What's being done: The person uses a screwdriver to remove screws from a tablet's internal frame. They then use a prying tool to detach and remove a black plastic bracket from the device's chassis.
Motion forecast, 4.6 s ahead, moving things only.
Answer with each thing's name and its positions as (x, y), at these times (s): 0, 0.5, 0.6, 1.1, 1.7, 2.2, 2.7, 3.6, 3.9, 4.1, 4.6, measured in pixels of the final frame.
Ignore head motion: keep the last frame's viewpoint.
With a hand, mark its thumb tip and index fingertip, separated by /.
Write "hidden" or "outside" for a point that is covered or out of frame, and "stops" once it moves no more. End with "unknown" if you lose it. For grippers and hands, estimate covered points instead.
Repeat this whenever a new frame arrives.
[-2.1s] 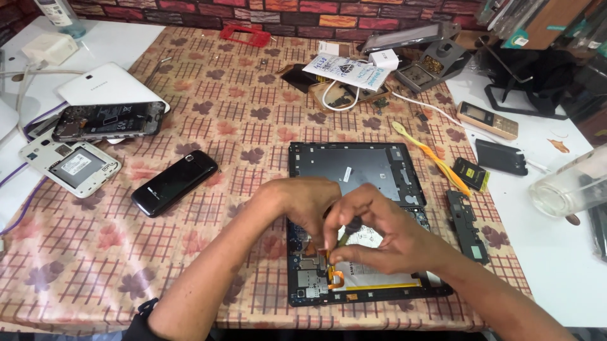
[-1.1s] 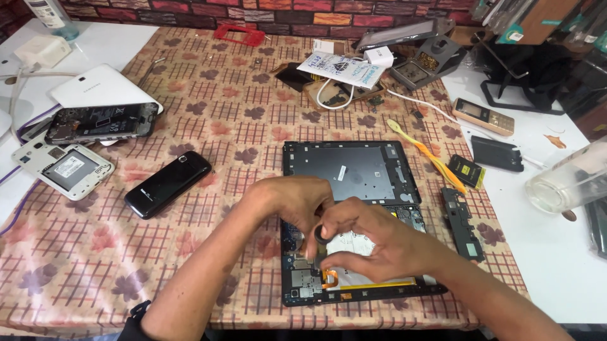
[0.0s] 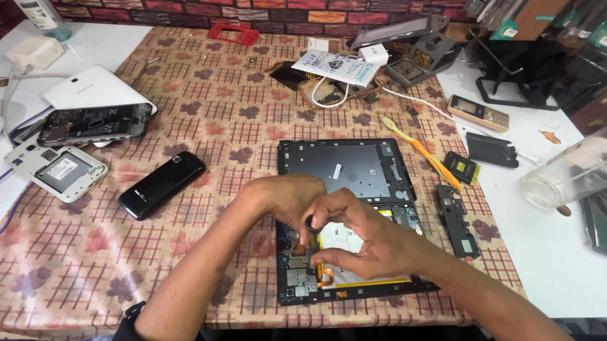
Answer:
black and green screwdriver: (312, 238) (334, 213) (340, 202) (345, 201) (352, 192) (345, 201) (317, 238) (318, 238) (317, 238) (315, 238) (325, 243)
left hand: (303, 250)/(312, 229) (306, 253)/(315, 243) (310, 256)/(324, 248) (310, 271)/(313, 261) (301, 271)/(306, 259) (310, 271)/(305, 260) (303, 262)/(305, 243) (304, 262)/(301, 246) (303, 262)/(300, 247) (305, 262)/(304, 247) (302, 261)/(313, 255)
right hand: (319, 259)/(317, 222) (342, 229)/(347, 185) (348, 217)/(356, 172) (350, 218)/(359, 170) (357, 206)/(374, 156) (353, 216)/(363, 167) (328, 255)/(320, 217) (330, 254)/(321, 217) (330, 254)/(320, 218) (326, 254)/(318, 218) (335, 264)/(331, 231)

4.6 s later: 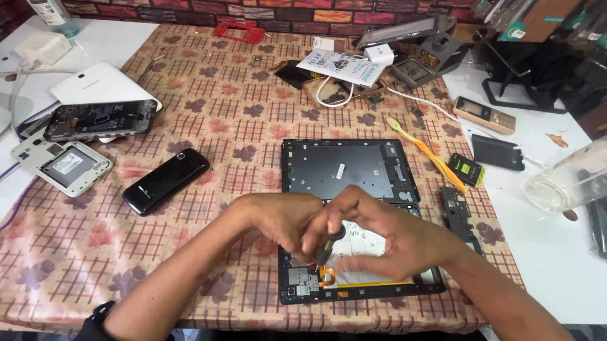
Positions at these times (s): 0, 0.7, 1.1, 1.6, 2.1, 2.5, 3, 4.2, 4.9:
black and green screwdriver: (328, 246) (322, 249) (332, 230) (348, 226) (315, 239) (310, 227) (311, 229) (301, 241) (300, 239)
left hand: (305, 263)/(315, 257) (308, 272)/(303, 255) (314, 276)/(314, 255) (320, 236)/(324, 229) (318, 164)/(310, 152) (318, 168)/(309, 157) (301, 229)/(307, 226) (288, 253)/(293, 242) (279, 258)/(292, 248)
right hand: (337, 268)/(334, 234) (331, 257)/(330, 232) (340, 238)/(340, 201) (355, 229)/(369, 181) (321, 251)/(331, 215) (315, 241)/(328, 207) (314, 247)/(325, 212) (300, 271)/(312, 229) (303, 268)/(307, 230)

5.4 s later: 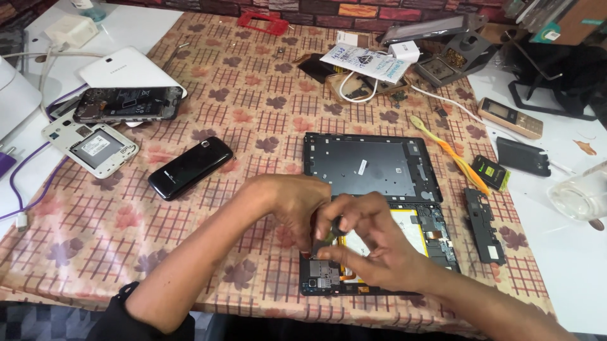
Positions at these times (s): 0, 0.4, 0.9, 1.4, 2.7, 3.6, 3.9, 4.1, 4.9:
black and green screwdriver: (328, 239) (324, 241) (337, 217) (350, 209) (359, 202) (367, 196) (367, 197) (364, 195) (327, 219)
left hand: (301, 251)/(306, 245) (301, 250)/(317, 238) (303, 256)/(312, 250) (302, 258)/(306, 253) (300, 259)/(303, 251) (290, 261)/(301, 243) (299, 260)/(303, 243) (297, 257)/(303, 243) (296, 246)/(300, 242)
right hand: (328, 253)/(344, 223) (330, 277)/(340, 239) (340, 236)/(360, 197) (348, 229)/(374, 187) (358, 223)/(385, 174) (362, 214)/(401, 171) (362, 216)/(399, 171) (361, 217)/(395, 171) (326, 239)/(343, 197)

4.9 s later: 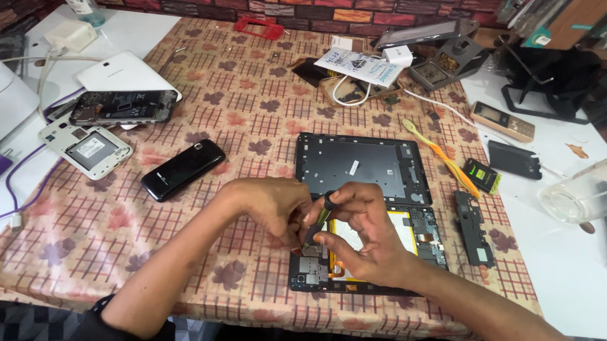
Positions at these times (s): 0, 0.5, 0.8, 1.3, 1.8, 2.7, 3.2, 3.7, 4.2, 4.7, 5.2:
black and green screwdriver: (320, 221) (316, 229) (319, 228) (321, 230) (326, 220) (336, 215) (333, 238) (324, 247) (325, 253) (328, 258) (327, 259)
left hand: (290, 248)/(294, 244) (293, 250)/(294, 244) (289, 250)/(291, 246) (291, 250)/(292, 246) (300, 259)/(298, 243) (296, 257)/(293, 250) (305, 226)/(301, 219) (341, 176)/(348, 160) (334, 181)/(342, 171) (312, 263)/(321, 255) (310, 272)/(316, 255)
right hand: (319, 240)/(335, 199) (314, 252)/(332, 210) (319, 241)/(331, 210) (325, 242)/(330, 214) (330, 234)/(343, 201) (339, 232)/(351, 194) (340, 258)/(341, 220) (330, 268)/(333, 229) (325, 278)/(332, 238) (322, 282)/(335, 242) (323, 285)/(335, 243)

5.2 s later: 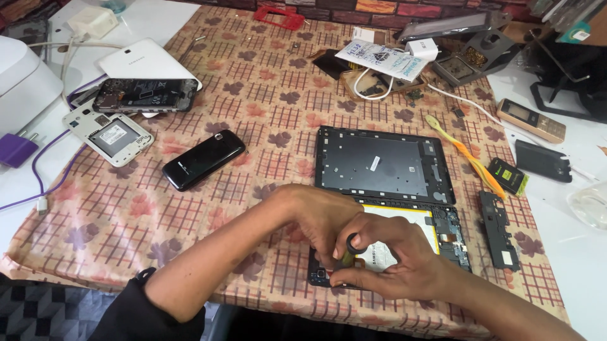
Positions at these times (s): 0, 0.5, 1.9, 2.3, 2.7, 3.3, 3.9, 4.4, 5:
black and green screwdriver: (347, 257) (348, 256) (348, 264) (341, 260) (345, 264) (367, 230) (386, 216) (355, 244) (370, 228)
left hand: (326, 268)/(332, 252) (326, 268)/(329, 251) (326, 271)/(336, 256) (323, 271)/(332, 258) (320, 272)/(331, 258) (319, 282)/(329, 267) (326, 285)/(329, 276) (320, 259)/(330, 254) (325, 258)/(329, 249)
right hand: (341, 282)/(357, 241) (342, 280)/(357, 240) (357, 275)/(356, 254) (337, 282)/(344, 246) (343, 286)/(350, 255) (370, 252)/(391, 208) (386, 234)/(416, 183) (358, 266)/(367, 229) (371, 249)/(393, 207)

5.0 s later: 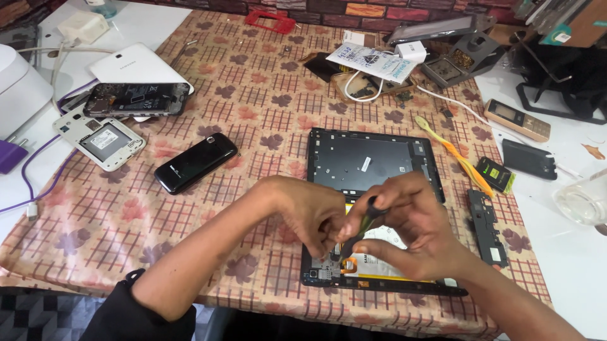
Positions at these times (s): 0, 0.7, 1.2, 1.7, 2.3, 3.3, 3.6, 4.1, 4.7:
black and green screwdriver: (361, 226) (369, 194) (354, 198) (335, 210) (321, 206) (320, 211) (322, 213) (319, 219) (329, 206)
left hand: (318, 259)/(322, 250) (351, 175)/(353, 164) (333, 194)/(337, 186) (307, 226)/(315, 211) (300, 218)/(309, 209) (301, 225)/(308, 216) (298, 229)/(304, 218) (302, 231)/(301, 217) (302, 242)/(308, 226)
right hand: (363, 248)/(382, 205) (365, 209)/(398, 167) (356, 214)/(382, 176) (335, 229)/(356, 193) (323, 227)/(327, 187) (321, 227)/(330, 202) (330, 221)/(330, 194) (325, 244)/(334, 208) (337, 217)/(345, 184)

